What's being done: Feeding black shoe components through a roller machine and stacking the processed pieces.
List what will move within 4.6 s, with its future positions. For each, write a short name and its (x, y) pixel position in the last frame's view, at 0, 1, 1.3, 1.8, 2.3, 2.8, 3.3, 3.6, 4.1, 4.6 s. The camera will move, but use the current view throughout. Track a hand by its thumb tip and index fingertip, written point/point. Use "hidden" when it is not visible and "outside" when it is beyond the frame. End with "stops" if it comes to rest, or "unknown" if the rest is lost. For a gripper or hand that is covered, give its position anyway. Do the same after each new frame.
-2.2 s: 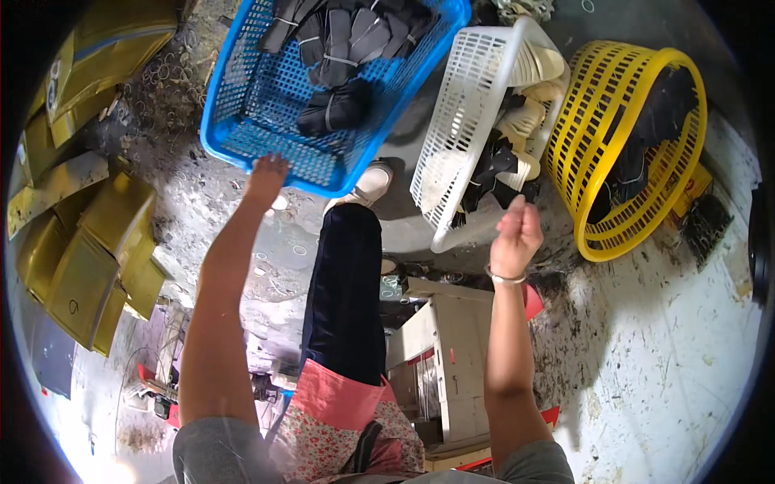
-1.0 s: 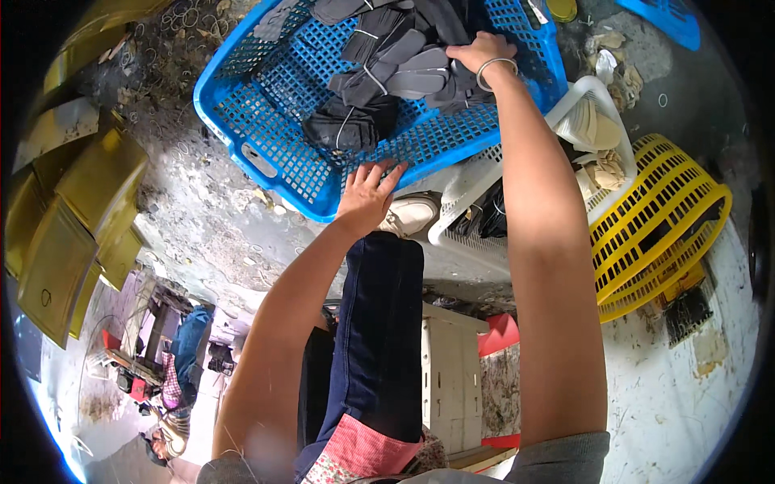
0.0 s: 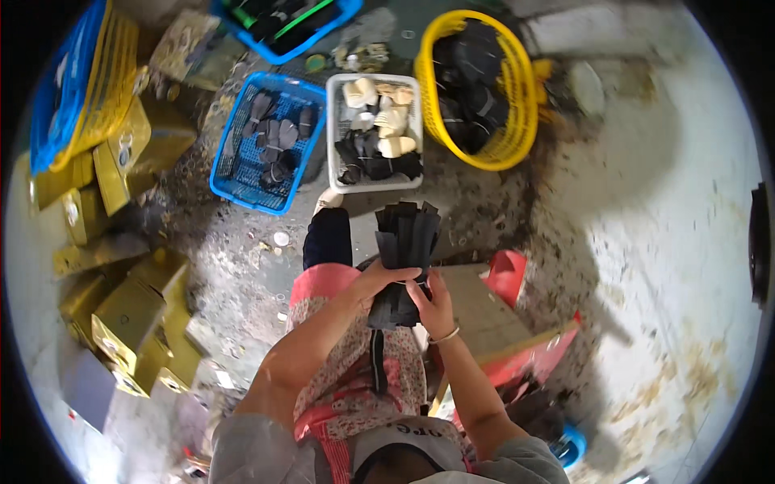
bundle of black shoe pieces: (402, 260) (470, 409) (471, 401) (488, 384) (534, 362) (510, 405) (488, 395) (485, 367) (492, 373) (494, 374)
white rubber band: (404, 282) (479, 432) (485, 428) (495, 427) (460, 427) stops
left hand: (417, 269)/(417, 261) (473, 405)/(466, 400) (477, 403)/(471, 397) (492, 388)/(489, 382) (524, 376)/(535, 357) (509, 403)/(515, 406) (485, 404)/(488, 406) (472, 367)/(484, 383) (470, 369)/(491, 378) (485, 371)/(496, 360)
right hand: (408, 283)/(419, 263) (463, 418)/(466, 422) (467, 419)/(464, 419) (466, 424)/(466, 428) (448, 417)/(447, 419) (443, 409)/(451, 414) (489, 406)/(483, 380) (472, 368)/(488, 370) (478, 387)/(487, 387) (475, 390)/(480, 392)

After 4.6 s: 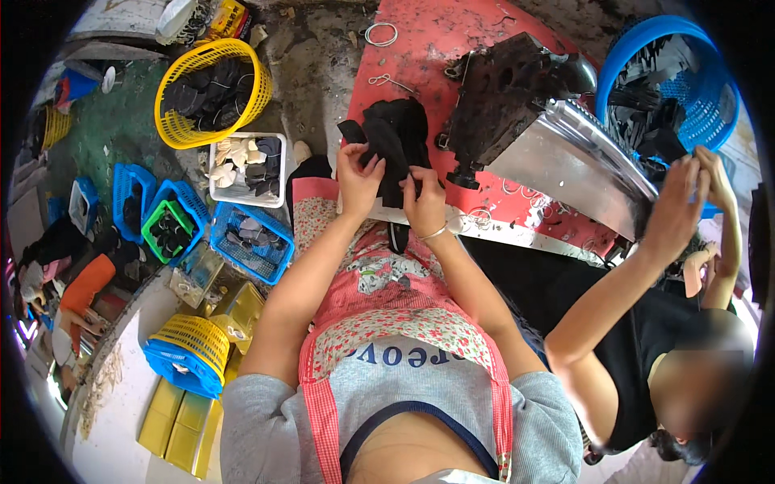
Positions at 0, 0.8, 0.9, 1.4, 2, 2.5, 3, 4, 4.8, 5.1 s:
left hand: (381, 161)/(363, 146) (389, 161)/(378, 156) (390, 161)/(378, 155) (382, 164)/(370, 159) (385, 163)/(371, 157) (386, 162)/(373, 156) (384, 160)/(372, 153) (390, 179)/(377, 163) (382, 166)/(380, 162) (385, 172)/(384, 163)
right hand: (406, 183)/(412, 176) (408, 167)/(426, 151) (404, 169)/(420, 150) (418, 166)/(429, 156) (409, 172)/(425, 157) (430, 176)/(440, 166) (458, 202)/(469, 192) (427, 220)/(432, 200) (437, 183)/(449, 174) (456, 194)/(481, 183)

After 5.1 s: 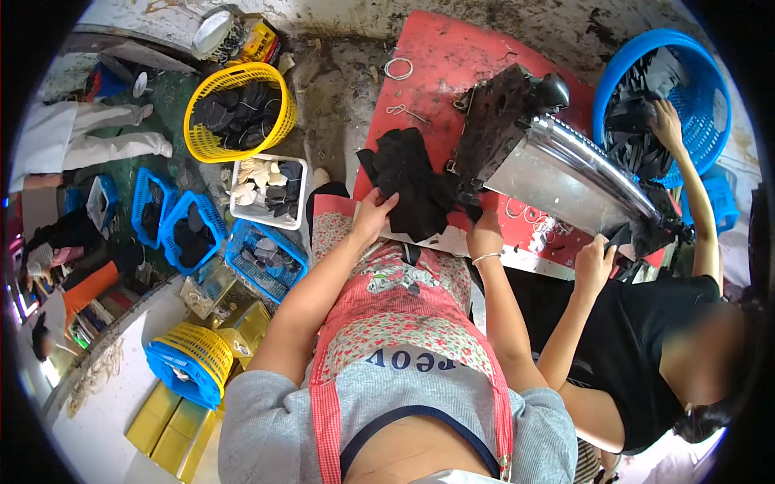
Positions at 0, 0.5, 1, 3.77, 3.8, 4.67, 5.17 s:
bundle of black shoe pieces: (409, 181) (408, 182) (410, 185) (399, 185) (402, 184) (392, 183) (410, 176)
left hand: (396, 196)/(395, 189) (391, 200)/(392, 191) (388, 198)/(390, 189) (363, 200)/(366, 196) (362, 200)/(366, 196) (366, 194)/(379, 193) (366, 199)/(373, 202)
right hand: (462, 219)/(485, 209) (459, 214)/(476, 205) (460, 225)/(465, 218) (443, 211)/(452, 210) (442, 210)/(453, 210) (434, 207)/(436, 203) (406, 210)/(411, 198)

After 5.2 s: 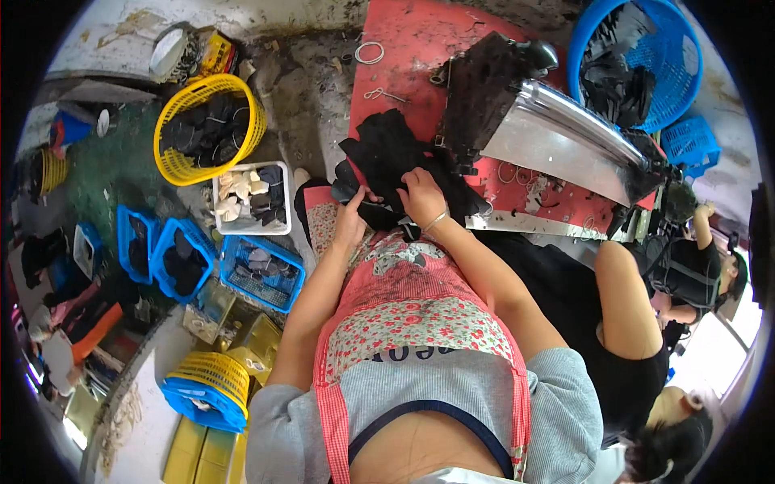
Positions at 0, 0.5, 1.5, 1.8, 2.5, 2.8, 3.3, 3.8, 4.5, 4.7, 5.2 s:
left hand: (360, 187)/(368, 190) (368, 191)/(372, 191) (369, 198)/(370, 193) (371, 196)/(368, 185) (366, 193)/(362, 187) (368, 192)/(358, 185) (362, 198)/(362, 191) (354, 200)/(350, 192) (369, 194)/(363, 183) (360, 193)/(357, 182) (355, 194)/(354, 189)
right hand: (401, 192)/(405, 179) (407, 191)/(409, 185) (400, 190)/(408, 176) (398, 193)/(405, 177) (373, 221)/(373, 208) (392, 188)/(396, 177) (369, 217)/(369, 210) (372, 194)/(379, 182) (417, 154)/(416, 147) (394, 163)/(396, 161) (392, 186)/(399, 170)

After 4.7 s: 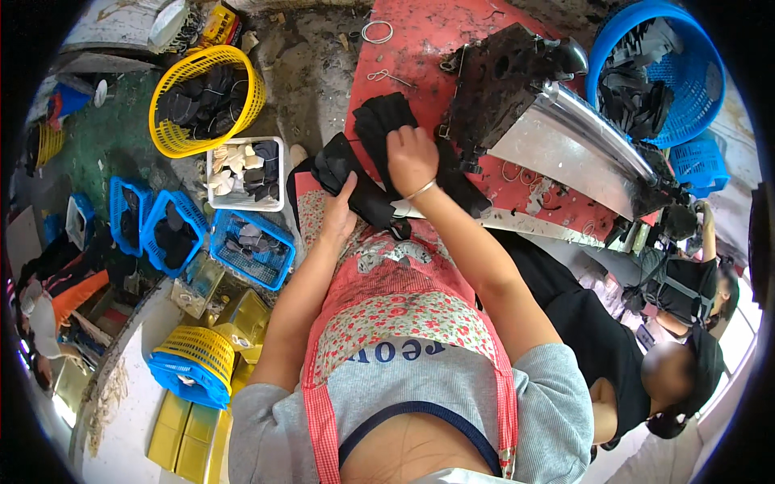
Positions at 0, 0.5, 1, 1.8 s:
right hand: (394, 150)/(396, 147) (390, 173)/(398, 157) (387, 173)/(388, 164) (377, 163)/(382, 153)

